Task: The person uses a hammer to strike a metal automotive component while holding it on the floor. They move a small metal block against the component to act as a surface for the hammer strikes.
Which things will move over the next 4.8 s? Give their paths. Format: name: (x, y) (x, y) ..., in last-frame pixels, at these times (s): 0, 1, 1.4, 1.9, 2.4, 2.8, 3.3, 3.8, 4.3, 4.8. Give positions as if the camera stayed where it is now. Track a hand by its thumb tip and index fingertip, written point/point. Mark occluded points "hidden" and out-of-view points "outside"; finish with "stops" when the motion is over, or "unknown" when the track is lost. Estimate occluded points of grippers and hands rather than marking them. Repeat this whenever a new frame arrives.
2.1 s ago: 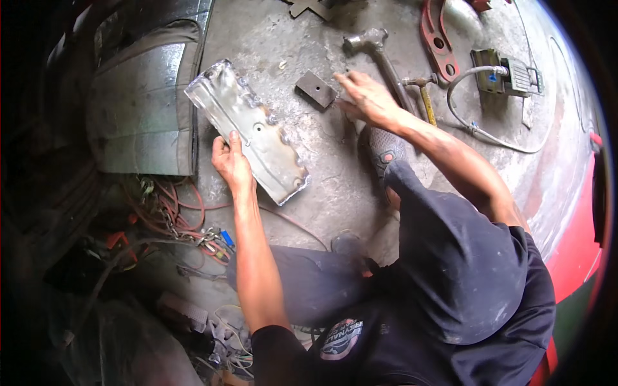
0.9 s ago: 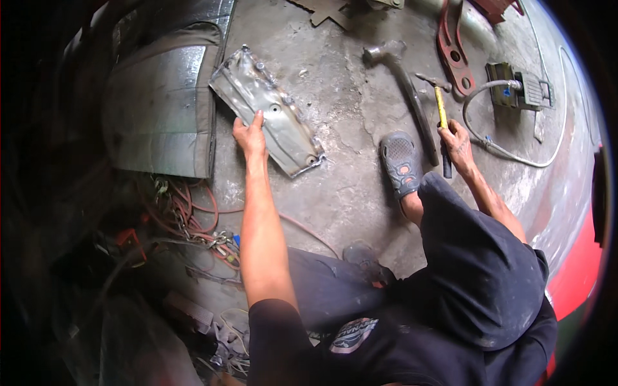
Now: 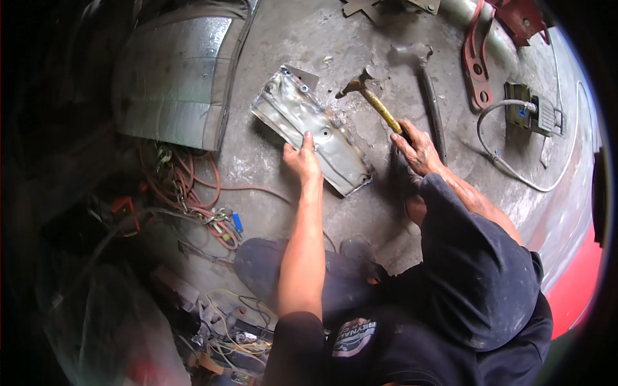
welded sheet-metal automotive plate: (313, 131) (303, 152) (298, 142) (307, 136) (308, 136) (306, 135) (313, 137) (301, 135) (303, 132) (299, 130)
small metal block with a hole: (305, 78) (293, 76) (296, 81) stops
yellow-handled hammer: (380, 109) (357, 84) (354, 85) (367, 86) (325, 77) (312, 60) (330, 79) (312, 65) stops
left hand: (308, 132)/(300, 131) (293, 147)/(284, 144) (290, 138)/(280, 134) (302, 133)/(298, 139) (302, 133)/(290, 138) (302, 133)/(290, 139) (307, 129)/(295, 136) (296, 129)/(284, 136) (298, 129)/(284, 138) (293, 124)/(278, 133)
right hand: (393, 137)/(395, 125) (313, 85)/(303, 77) (351, 87)/(348, 69) (373, 107)/(379, 105) (342, 105)/(337, 82) (335, 89)/(326, 67) (345, 87)/(338, 68) (336, 86)/(327, 68) (343, 87)/(328, 61) (339, 88)/(328, 62)

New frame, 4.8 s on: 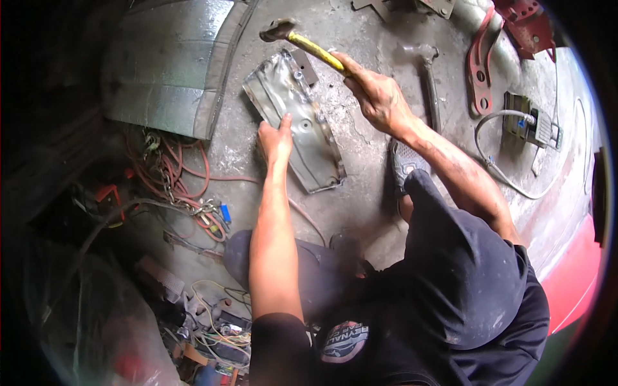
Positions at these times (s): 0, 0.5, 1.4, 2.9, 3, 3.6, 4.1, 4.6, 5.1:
welded sheet-metal automotive plate: (295, 121) (294, 118) (284, 110) (282, 108) (283, 108) (281, 105) (276, 116) (298, 99) (294, 87)
small metal block with a hole: (306, 68) (306, 68) (306, 68) (306, 68) (306, 68) (306, 68) (305, 57) (335, 62) (335, 62)
yellow-handled hammer: (323, 55) (329, 65) (319, 54) (318, 59) (324, 65) (336, 65) (318, 32) (353, 38) (363, 50)
left hand: (290, 114)/(274, 122) (289, 109)/(273, 117) (278, 101)/(263, 106) (277, 98)/(260, 103) (279, 98)/(262, 102) (276, 98)/(259, 104) (263, 111)/(257, 112) (293, 97)/(280, 90) (293, 83)/(278, 83)
right hand: (346, 82)/(338, 53) (349, 93)/(340, 64) (349, 85)/(336, 57) (345, 82)/(332, 57) (349, 85)/(337, 62) (351, 82)/(347, 70) (314, 80)/(290, 50) (360, 58)/(355, 36) (382, 77)/(384, 62)

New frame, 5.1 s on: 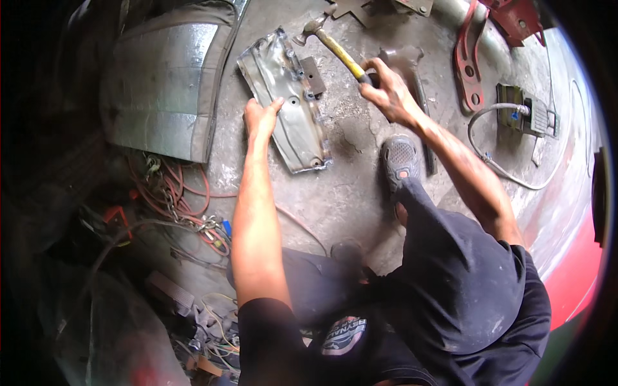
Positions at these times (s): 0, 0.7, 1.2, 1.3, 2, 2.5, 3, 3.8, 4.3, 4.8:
welded sheet-metal automotive plate: (285, 101) (288, 101) (290, 98) (286, 101) (290, 96) (286, 87) (286, 88) (286, 91) (285, 91) (284, 86)
yellow-handled hammer: (346, 60) (343, 67) (343, 74) (329, 68) (361, 82) (353, 87) (353, 76) (346, 73) (347, 81) (352, 80)
left hand: (283, 98)/(269, 99) (287, 97)/(271, 100) (287, 97)/(271, 100) (284, 97)/(268, 101) (292, 101)/(274, 96) (285, 91)/(265, 87) stops
right hand: (366, 85)/(368, 69) (363, 88)/(368, 81) (363, 99)/(368, 94) (354, 96)/(356, 81) (375, 104)/(381, 100) (368, 102)/(372, 96) (369, 95)/(377, 92) (359, 92)/(361, 80) (363, 94)/(370, 90) (362, 101)/(366, 91)

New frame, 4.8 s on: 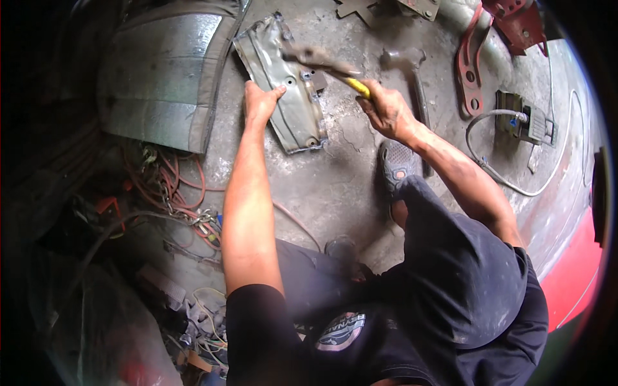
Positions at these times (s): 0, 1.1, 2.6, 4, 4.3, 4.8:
welded sheet-metal automotive plate: (281, 84) (271, 77) (275, 66) (277, 50) (270, 50) (278, 47)
yellow-handled hammer: (350, 80) (328, 70) (339, 77) (349, 89) (340, 84) (352, 93)
left hand: (282, 88)/(261, 85) (276, 86)/(258, 85) (280, 83)/(253, 80) (281, 82)/(265, 82) (276, 77)/(260, 77) (278, 74)/(263, 76)
right hand: (359, 101)/(363, 91) (354, 97)/(358, 87) (357, 101)/(365, 99) (363, 104)/(370, 102) (359, 108)/(366, 104) (365, 111)/(372, 107)

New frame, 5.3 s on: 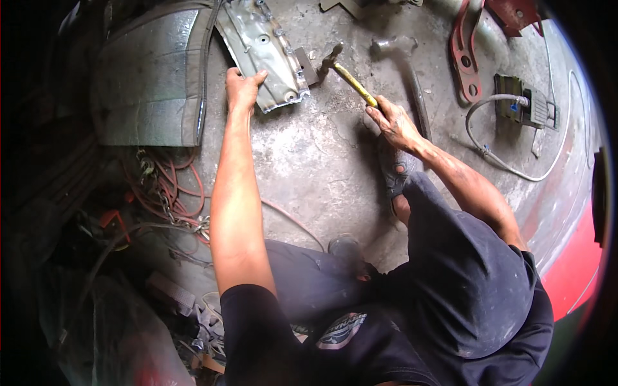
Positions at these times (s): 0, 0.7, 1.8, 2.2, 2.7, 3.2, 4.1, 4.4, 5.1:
welded sheet-metal automotive plate: (261, 46) (264, 72) (275, 92) (277, 92) (280, 90) (280, 93) (280, 100) stops
yellow-handled hammer: (356, 86) (360, 80) (344, 81) (326, 74) (334, 73) (324, 63) (322, 44) (309, 52) (320, 55)
left hand: (265, 71)/(250, 69) (269, 97)/(254, 95) (283, 120)/(270, 122) (286, 120)/(271, 122) (289, 119)/(272, 121) (291, 124)/(274, 125) (292, 130)/(276, 131) stops
right hand: (368, 108)/(375, 109) (370, 105)/(378, 108) (363, 104)/(360, 86) (355, 96)/(346, 74) (356, 89)/(344, 66) (348, 85)/(334, 60) (343, 79)/(331, 46) (341, 77)/(329, 52) (351, 80)/(341, 59)

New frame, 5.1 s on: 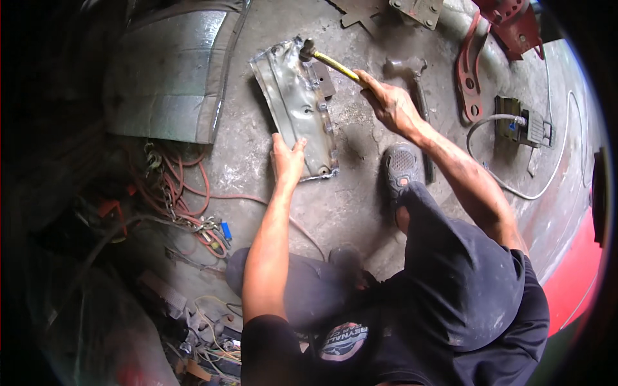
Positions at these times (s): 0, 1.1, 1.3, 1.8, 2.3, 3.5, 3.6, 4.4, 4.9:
welded sheet-metal automotive plate: (296, 108) (317, 138) (317, 140) (320, 140) (302, 139) (301, 104) (297, 100) (280, 99) (293, 98)
yellow-handled hammer: (341, 69) (358, 85) (349, 79) (344, 75) (388, 85) (388, 85) (392, 89) (376, 71) (376, 71)
left hand: (304, 139)/(288, 137) (328, 172)/(312, 171) (330, 173)/(314, 172) (330, 173)/(316, 171) (290, 166)/(290, 165) (308, 124)/(302, 115) (298, 118)/(293, 111) (280, 111)/(272, 107) (290, 111)/(275, 106)
right hand: (367, 95)/(360, 75) (374, 108)/(370, 90) (370, 108)/(366, 82) (366, 93)/(360, 72) (385, 100)/(361, 109) (395, 145)/(394, 138) (398, 121)/(402, 111) (356, 91)/(342, 69) (353, 91)/(340, 71)

